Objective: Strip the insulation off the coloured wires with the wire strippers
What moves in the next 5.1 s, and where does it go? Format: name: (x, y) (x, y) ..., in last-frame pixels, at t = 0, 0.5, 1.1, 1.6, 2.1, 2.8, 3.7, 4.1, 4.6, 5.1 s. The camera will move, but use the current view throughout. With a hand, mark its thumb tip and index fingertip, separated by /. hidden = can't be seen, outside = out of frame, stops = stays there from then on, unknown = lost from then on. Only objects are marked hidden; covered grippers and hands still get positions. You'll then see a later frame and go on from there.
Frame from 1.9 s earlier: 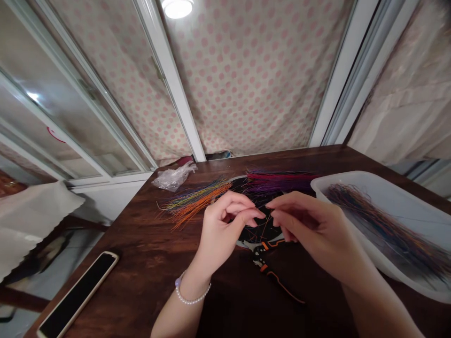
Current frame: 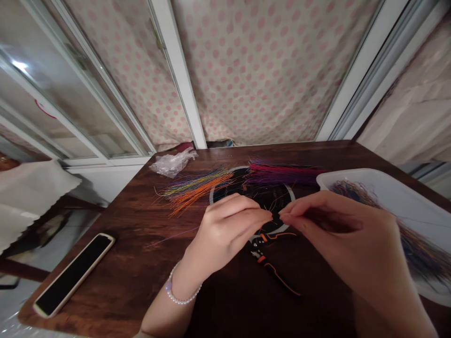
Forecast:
thin purple wire: (276, 216) (280, 221) (281, 215) (282, 227) (278, 205) (279, 217) (268, 214) (268, 212) (273, 232) (267, 221)
left hand: (267, 220)/(275, 220) (266, 232)/(276, 224) (275, 215)/(281, 223) (278, 219)/(277, 236) (257, 210)/(268, 205) (275, 221)/(270, 231) (265, 209)/(262, 225) (261, 209)/(264, 222) (267, 218)/(271, 232) (267, 220)/(260, 242)
right hand: (287, 214)/(289, 219) (277, 219)/(275, 206) (295, 206)/(287, 219) (302, 229)/(285, 233) (303, 202)/(294, 210) (302, 208)/(291, 217) (293, 207)/(279, 212) (287, 201)/(278, 211) (285, 246)/(284, 251) (292, 227)/(283, 217)

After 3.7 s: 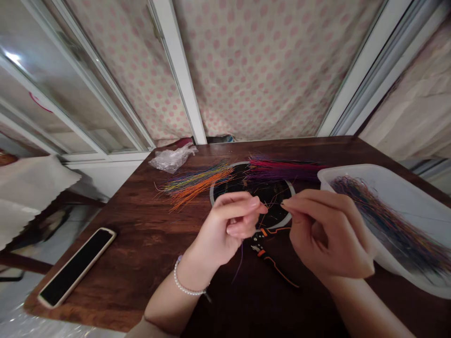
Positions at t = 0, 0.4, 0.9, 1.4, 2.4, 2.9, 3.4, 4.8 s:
thin purple wire: (269, 207) (269, 206) (275, 225) (269, 215) (280, 213) (272, 202) (273, 195) (267, 204)
left hand: (266, 203)/(263, 218) (262, 202)/(265, 216) (269, 212)/(273, 225) (268, 214)/(261, 235) (277, 212)/(274, 231) (266, 202)/(267, 226) (256, 202)/(269, 197) (264, 204)/(265, 217)
right hand: (294, 201)/(281, 206) (289, 195)/(280, 205) (287, 239)/(286, 244) (293, 221)/(285, 210) (293, 203)/(297, 206) (290, 200)/(293, 202) (296, 193)/(299, 199) (273, 209)/(267, 209)

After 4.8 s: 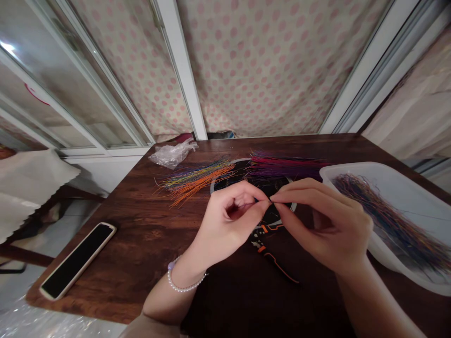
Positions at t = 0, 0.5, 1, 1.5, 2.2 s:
thin purple wire: (271, 200) (274, 195) (280, 191) (282, 190) (272, 218)
left hand: (268, 200)/(268, 213) (267, 205)/(277, 206) (271, 210)/(288, 198) (273, 207)/(288, 193) (291, 220)/(291, 231)
right hand: (276, 205)/(271, 205) (282, 196)/(276, 198) (283, 195)/(279, 199) (281, 196)/(283, 200) (288, 183)/(284, 191)

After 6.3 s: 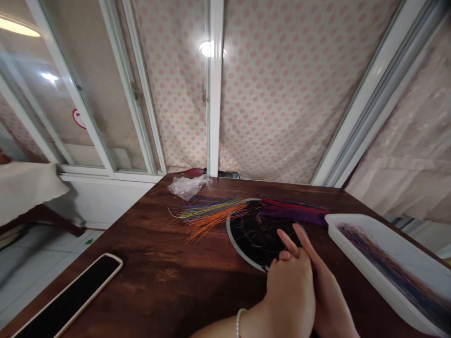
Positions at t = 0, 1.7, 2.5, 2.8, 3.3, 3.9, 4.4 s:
orange and black wire strippers: hidden (291, 296) (295, 296) (296, 292) (319, 250) (315, 250) (323, 233)
left hand: (297, 269)/(305, 262) (234, 221)/(230, 217) (229, 200)/(230, 199) (218, 200)/(225, 198) (230, 213)/(228, 208) (240, 226)/(237, 221) (241, 218)/(242, 217)
right hand: (301, 240)/(294, 226) (314, 317)/(302, 278) (325, 309)/(306, 284) (327, 303)/(303, 279) (317, 264)/(319, 279) (310, 262)/(305, 268) (314, 246)/(307, 250)

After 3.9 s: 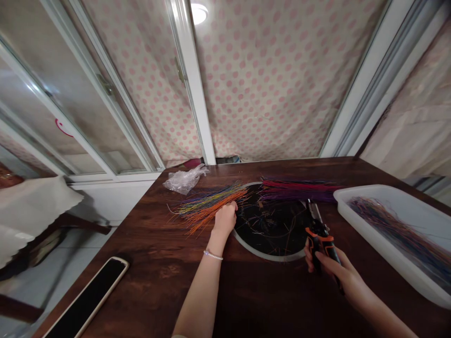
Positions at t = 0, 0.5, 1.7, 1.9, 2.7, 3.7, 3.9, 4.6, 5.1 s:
orange and black wire strippers: (319, 233) (326, 218) (314, 185) (319, 185) (315, 185) (338, 201) (336, 200) (301, 184) (312, 189)
thin blue wire: hidden (233, 205) (261, 215) (266, 214) (265, 219) (289, 229) (292, 231) (283, 223) (281, 231)
left hand: (240, 214)/(237, 208) (237, 208)/(238, 207) (238, 222)/(254, 221) (240, 223)/(256, 222) (243, 223)/(257, 226) (283, 229)/(291, 241) (286, 231)/(293, 244) (282, 224)/(286, 243) (270, 219)/(270, 240)
right hand: (313, 247)/(309, 252) (315, 235)/(309, 237) (288, 203)/(290, 200) (292, 202)/(293, 201) (292, 203)/(292, 201) (295, 215)/(297, 213) (292, 216)/(294, 217) (287, 217)/(274, 207) (297, 221)/(285, 207)

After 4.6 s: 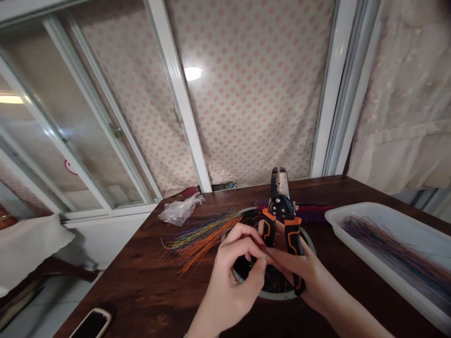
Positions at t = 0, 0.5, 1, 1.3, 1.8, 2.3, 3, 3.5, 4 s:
orange and black wire strippers: (281, 210) (290, 215) (267, 256) (270, 270) (273, 277) (275, 281) stops
thin blue wire: (264, 252) (261, 260) (235, 256) (237, 274) (238, 286) (238, 289) stops
left hand: (262, 253)/(267, 273) (249, 248)/(250, 270) (230, 265)/(235, 273) (233, 276)/(236, 284) (232, 288)/(223, 294) (230, 291)/(218, 295) (232, 296)/(220, 299) stops
right hand: (266, 245)/(259, 235) (276, 249)/(267, 235) (291, 261)/(268, 229) (298, 264)/(272, 235) (293, 266)/(270, 240) (290, 268)/(270, 241) (284, 267)/(269, 245) (286, 269)/(268, 247) (286, 269)/(271, 249)

